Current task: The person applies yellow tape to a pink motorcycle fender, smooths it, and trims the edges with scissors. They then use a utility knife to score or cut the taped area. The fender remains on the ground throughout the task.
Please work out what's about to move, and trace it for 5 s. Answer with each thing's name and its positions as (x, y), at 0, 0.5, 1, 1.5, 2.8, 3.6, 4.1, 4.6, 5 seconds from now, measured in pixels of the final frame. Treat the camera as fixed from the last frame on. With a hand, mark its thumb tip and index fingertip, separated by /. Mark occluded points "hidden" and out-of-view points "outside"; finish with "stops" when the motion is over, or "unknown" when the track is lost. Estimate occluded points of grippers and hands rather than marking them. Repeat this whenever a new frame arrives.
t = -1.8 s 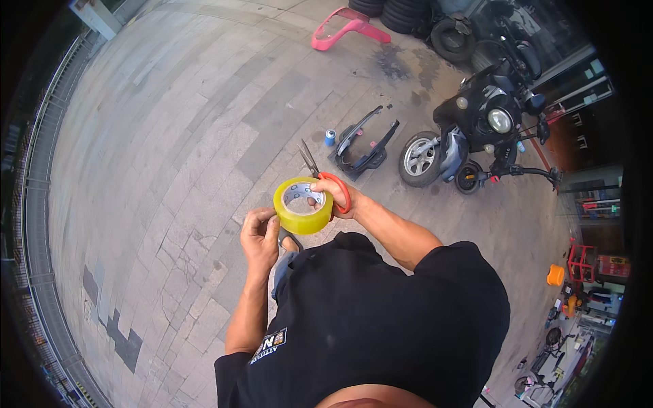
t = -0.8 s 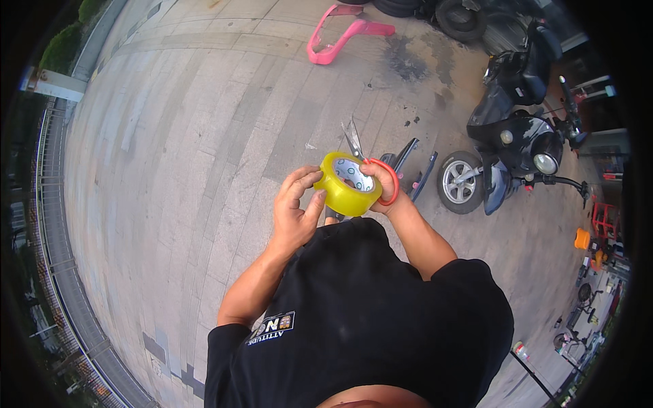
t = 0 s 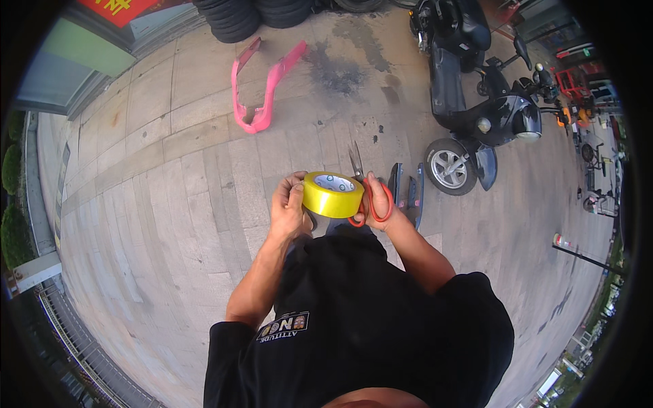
yellow tape roll: (333, 195) (308, 127) (369, 120) (313, 77) (321, 77) (318, 77) (306, 72) (309, 75) (310, 76)
red-handled scissors: (365, 188) (394, 151) (368, 96) (354, 70) (344, 62) stops
left hand: (298, 184)/(303, 182) (289, 121)/(298, 119) (347, 118)/(353, 119) (297, 71)/(299, 73) (308, 76)/(310, 80) (305, 76)/(305, 78) (291, 73)/(293, 74) (293, 75)/(294, 77) (298, 77)/(298, 79)
right hand: (366, 173)/(343, 190) (385, 161)/(383, 155) (441, 126)/(439, 125) (359, 78)/(357, 73) (324, 79)/(322, 71) (321, 79)/(319, 71) (309, 73)/(309, 67) (311, 79)/(310, 72) (312, 78)/(305, 71)

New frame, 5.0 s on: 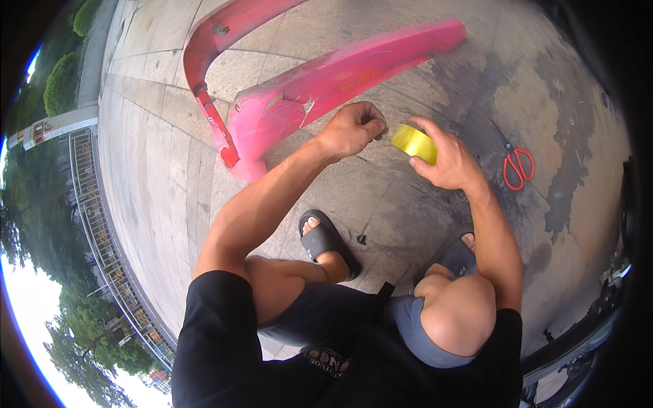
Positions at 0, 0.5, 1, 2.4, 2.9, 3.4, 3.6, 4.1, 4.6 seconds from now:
yellow tape roll: (414, 144) (408, 152) (406, 144) (432, 118) (426, 119) (430, 113) (435, 117) (435, 127) (433, 129)
pink motorcycle fender: (325, 82) (325, 82) (325, 82) (315, 53) stops
left hand: (382, 124)/(381, 126) (377, 121)/(376, 121) (367, 117)/(366, 110) (257, 93)/(207, 76) (256, 94)/(208, 78) (250, 93)/(208, 81) (248, 92)/(206, 80) (251, 95)/(209, 83) (252, 96)/(211, 84)
right hand: (411, 158)/(413, 119) (402, 130)/(391, 123) (392, 123)/(388, 117) (409, 103)/(408, 95) (418, 108)/(414, 99) (429, 120)/(426, 109) (427, 131)/(423, 119) (424, 154)/(416, 143) (422, 158)/(411, 146)

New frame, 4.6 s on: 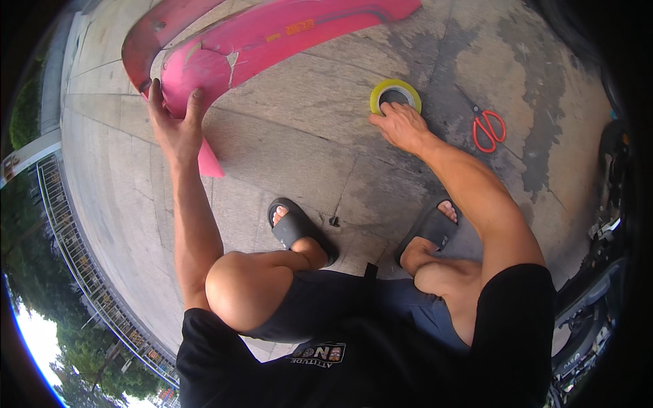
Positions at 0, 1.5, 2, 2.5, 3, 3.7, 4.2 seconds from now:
yellow tape roll: (395, 100) (365, 80) (360, 88) (378, 94) (373, 93) (359, 99) (339, 97)
pink motorcycle fender: (262, 37) (268, 50) (284, 63) stops
left hand: (199, 88)/(158, 83) (194, 45)/(183, 40) (219, 71)/(202, 63) (217, 80)/(190, 59) (337, 119)/(301, 89) (301, 97)/(300, 98) (292, 97)/(291, 97)
right hand: (386, 130)/(373, 120) (330, 62)/(331, 57) (348, 85)/(347, 77) (366, 85)/(363, 80) (337, 78)/(336, 73) (324, 91)/(325, 79) (314, 82)/(311, 74)

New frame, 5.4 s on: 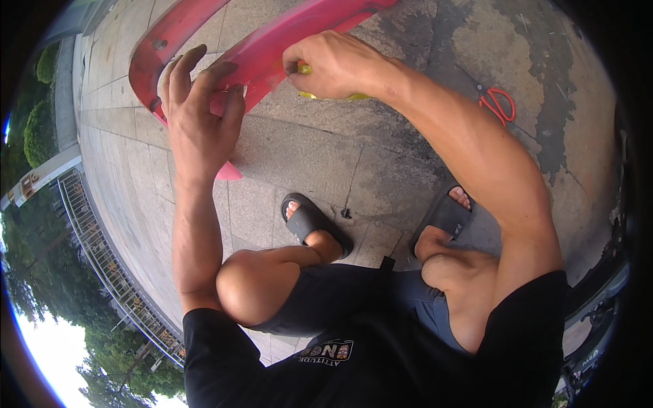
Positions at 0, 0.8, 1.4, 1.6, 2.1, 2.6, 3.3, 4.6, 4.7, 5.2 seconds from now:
yellow tape roll: (329, 90) (331, 103) (308, 119) (306, 119) (313, 120) (319, 127) stops
left hand: (235, 88)/(232, 62) (288, 114)/(262, 85) (325, 143)/(281, 85) (322, 143)/(282, 85) (332, 141)/(288, 90) (335, 160)/(297, 95) (335, 165)/(306, 97) (328, 147)/(318, 131) (328, 147)/(318, 132) (326, 143)/(317, 138)
right hand: (299, 79)/(299, 71) (303, 95)/(303, 86) (298, 89)/(298, 88) (298, 89)/(298, 88) (307, 119)/(302, 92) (313, 99)/(317, 96) (319, 96)/(319, 89) (325, 80)/(326, 79) (326, 81)/(326, 79) (332, 89)/(332, 81)

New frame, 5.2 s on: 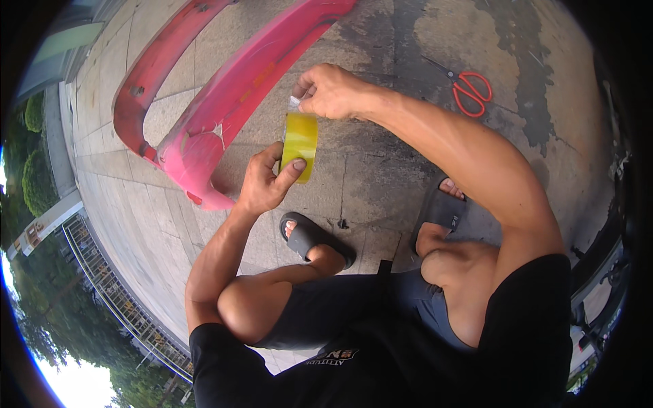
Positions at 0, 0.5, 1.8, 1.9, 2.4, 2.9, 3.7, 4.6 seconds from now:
yellow tape roll: (299, 147) (289, 143) (292, 144) (291, 145) (280, 154) (232, 216) (187, 208) (187, 204)
left hand: (304, 163)/(297, 159) (303, 173)/(282, 152) (292, 175)/(279, 116) (289, 177)/(278, 117) (279, 181)/(267, 117) (244, 245)/(244, 179) (201, 235)/(187, 170) (193, 236)/(184, 171)
right hand: (302, 109)/(301, 101) (302, 98)/(303, 96) (301, 95)/(301, 92) (301, 95)/(301, 92) (313, 65)/(313, 64) (355, 13)/(350, 13) (332, 23)/(331, 22) (322, 19)/(322, 19)

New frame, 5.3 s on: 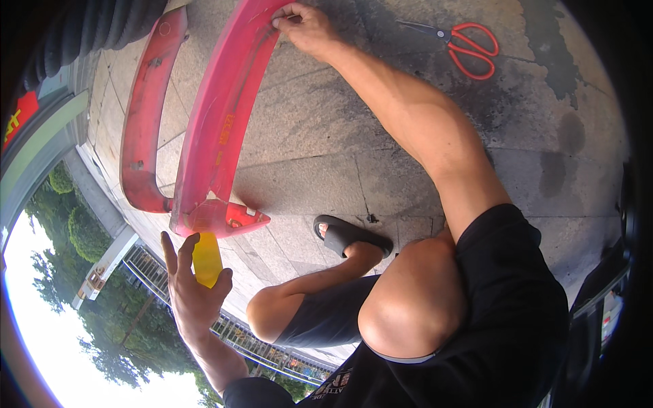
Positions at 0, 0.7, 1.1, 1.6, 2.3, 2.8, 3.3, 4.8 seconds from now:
left hand: (222, 275)/(192, 235) (218, 265)/(192, 228) stops

